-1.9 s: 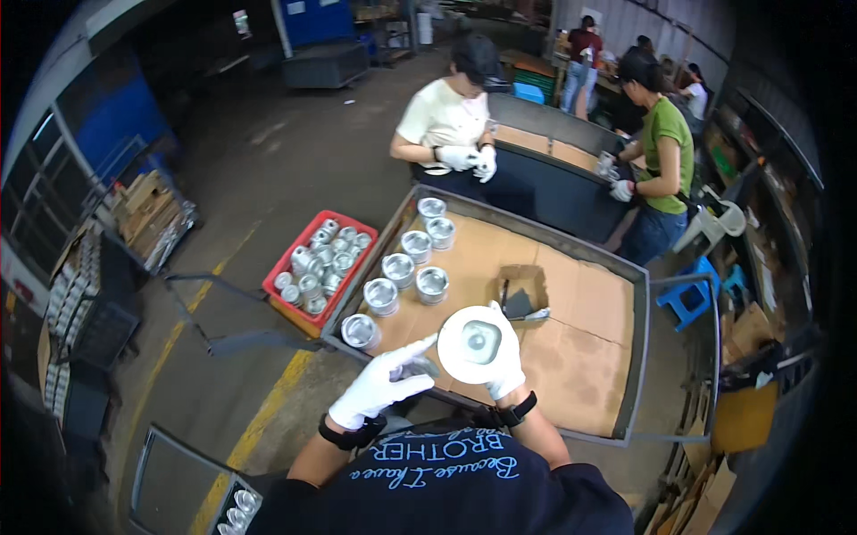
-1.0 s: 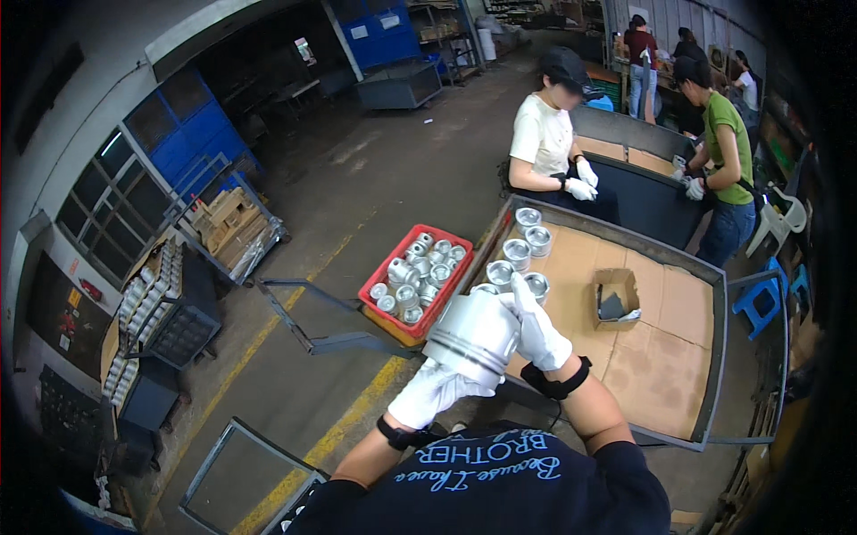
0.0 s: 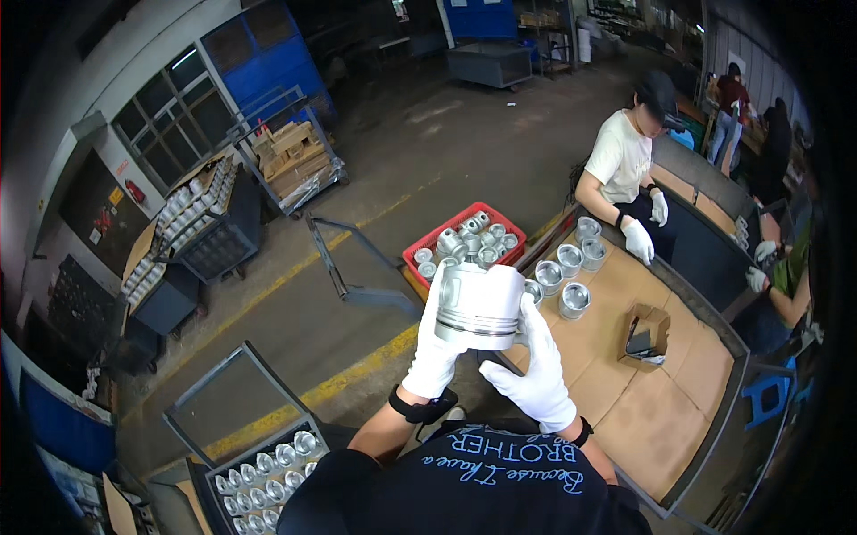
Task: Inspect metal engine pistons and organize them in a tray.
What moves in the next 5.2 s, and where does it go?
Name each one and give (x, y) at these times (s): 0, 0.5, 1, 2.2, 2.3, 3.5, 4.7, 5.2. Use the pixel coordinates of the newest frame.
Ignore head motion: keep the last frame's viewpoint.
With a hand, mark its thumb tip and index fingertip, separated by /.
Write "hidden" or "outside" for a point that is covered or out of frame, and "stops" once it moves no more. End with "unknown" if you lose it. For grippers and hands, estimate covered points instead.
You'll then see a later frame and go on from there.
silver metal piston: (479, 306) (494, 310) (490, 312) (505, 326) (504, 329) (513, 331) (542, 351) (539, 352)
left hand: (480, 323)/(447, 268) (501, 329)/(450, 273) (492, 324)/(449, 273) (504, 364)/(458, 281) (507, 370)/(465, 281) (512, 343)/(498, 298) (538, 385)/(534, 317) (528, 403)/(506, 292)
right hand: (482, 371)/(527, 300) (479, 369)/(536, 293) (475, 364)/(539, 296) (541, 369)/(506, 324) (544, 371)/(504, 326) (520, 360)/(549, 309) (537, 354)/(537, 329) (545, 354)/(546, 330)

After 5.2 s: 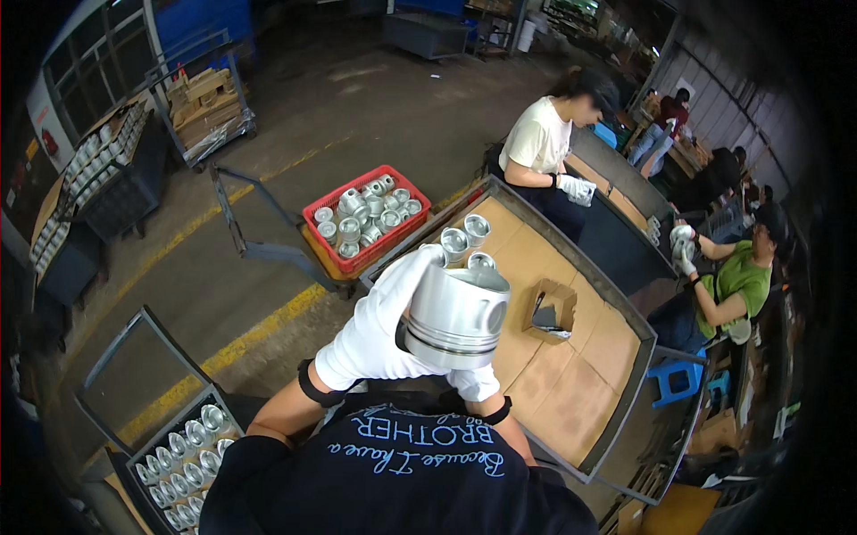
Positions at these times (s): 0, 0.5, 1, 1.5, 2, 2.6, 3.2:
silver metal piston: (457, 316) (435, 312) (413, 340) (389, 296) (406, 289) (512, 290) (552, 270)
left hand: (450, 369)/(429, 250) (411, 312)/(403, 259) (401, 394)/(399, 283) (377, 333)/(383, 249) (397, 321)/(405, 253) (365, 329)/(352, 291) (335, 377)/(308, 354)
right hand: (460, 319)/(459, 294) (435, 325)/(454, 295) (428, 327)/(452, 283) (411, 282)/(421, 240) (386, 312)/(397, 305) (502, 289)/(506, 289) (536, 275)/(545, 275)

